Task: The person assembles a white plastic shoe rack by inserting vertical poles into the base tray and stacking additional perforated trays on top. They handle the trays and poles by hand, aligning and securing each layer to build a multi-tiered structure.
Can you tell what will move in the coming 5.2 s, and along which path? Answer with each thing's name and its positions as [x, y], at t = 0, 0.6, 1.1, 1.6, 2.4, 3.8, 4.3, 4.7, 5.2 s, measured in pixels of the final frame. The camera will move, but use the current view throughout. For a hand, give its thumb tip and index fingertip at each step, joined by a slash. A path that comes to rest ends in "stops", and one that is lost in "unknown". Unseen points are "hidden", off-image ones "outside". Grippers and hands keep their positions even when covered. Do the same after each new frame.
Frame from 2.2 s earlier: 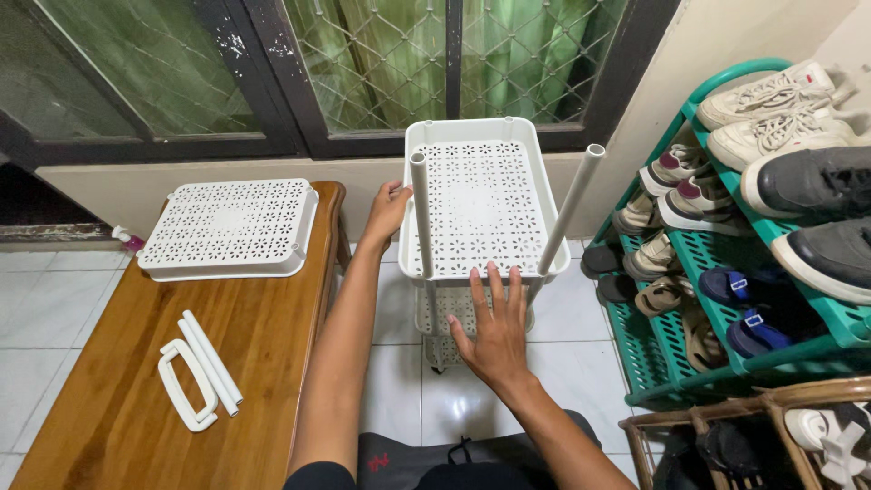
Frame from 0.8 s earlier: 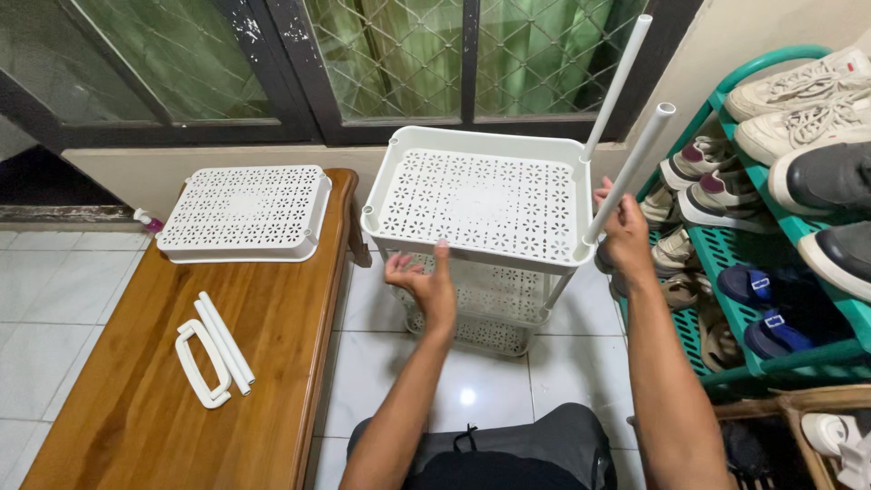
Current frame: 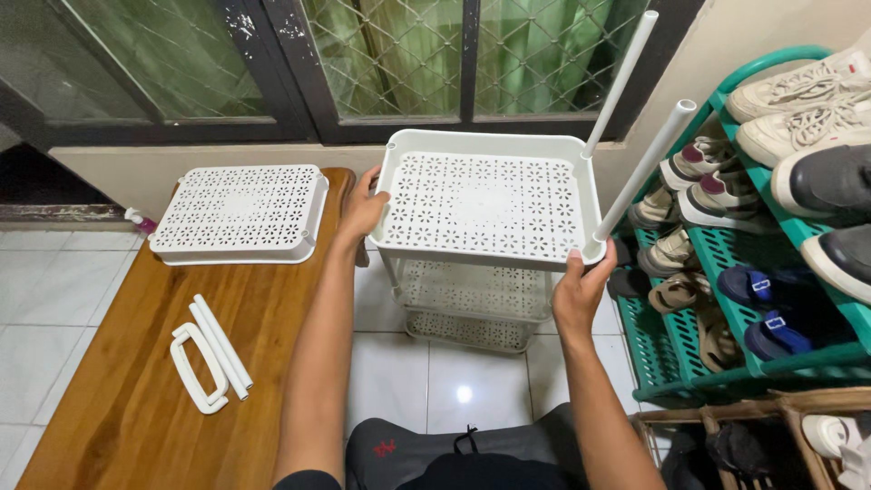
left hand: [385, 196]/[379, 168] [388, 191]/[376, 168] [389, 181]/[378, 144] [429, 236]/[421, 202] [492, 289]/[478, 245] [421, 214]/[416, 182] [420, 215]/[417, 182] [422, 210]/[414, 182] [443, 267]/[445, 245]
right hand: [575, 252]/[607, 234] [575, 246]/[612, 233] [523, 246]/[590, 248] [574, 198]/[604, 173] [577, 162]/[584, 148] [566, 247]/[564, 209] [564, 248]/[565, 211] [567, 244]/[571, 211] [544, 257]/[543, 241]

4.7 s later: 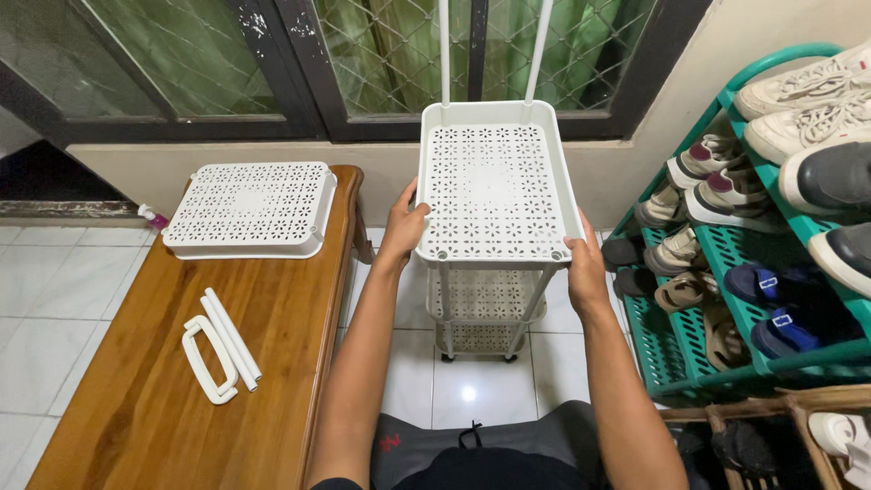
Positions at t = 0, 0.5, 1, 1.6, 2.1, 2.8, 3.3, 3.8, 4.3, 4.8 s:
white plastic pole: [234, 332] [234, 332] [234, 332] [234, 332] [234, 332] [215, 338] [228, 333] [254, 237] [406, 166] [443, 172]
left hand: [426, 207]/[419, 179] [448, 261]/[450, 239] [447, 260]/[450, 243] [395, 259]/[381, 229] [271, 362]/[241, 339] [244, 394]/[232, 371] [245, 390]/[230, 368] [260, 282]/[260, 271] [412, 174]/[421, 160] [446, 185]/[452, 172]
right hand: [570, 239]/[574, 207] [548, 251]/[547, 235] [550, 252]/[546, 237] [447, 252]/[446, 220] [282, 332]/[272, 308] [251, 370]/[258, 346] [260, 358]/[269, 353] [299, 275]/[295, 271] [436, 229]/[429, 220] [457, 238]/[452, 229]

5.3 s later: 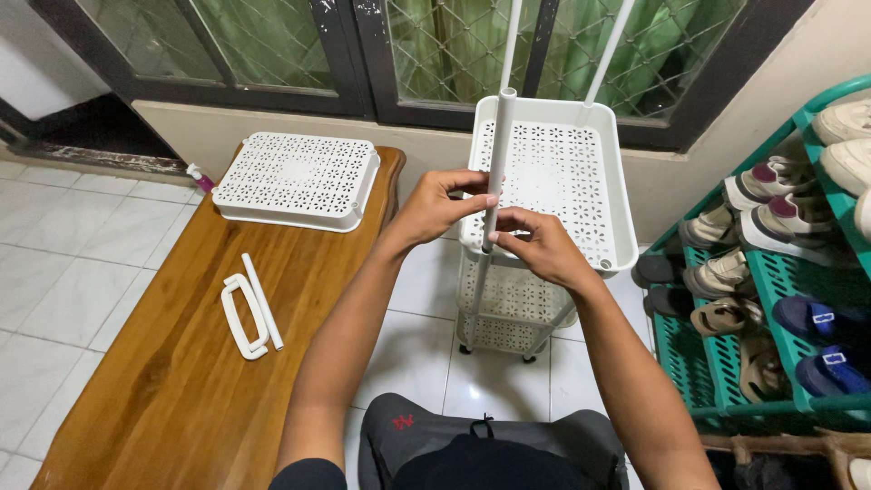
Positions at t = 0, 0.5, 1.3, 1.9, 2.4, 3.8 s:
white plastic pole: [498, 171] [493, 178] [493, 192] [494, 194] [492, 192] [515, 176]
left hand: [490, 201]/[497, 185] [487, 210]/[495, 192] [486, 226]/[493, 202] [486, 229]/[496, 205] [489, 236]/[487, 211] [283, 318]/[274, 302]
right hand: [492, 238]/[487, 224] [506, 241]/[503, 220] [527, 280]/[533, 257] [529, 280]/[533, 259] [527, 279]/[533, 255] [329, 321]/[323, 296]

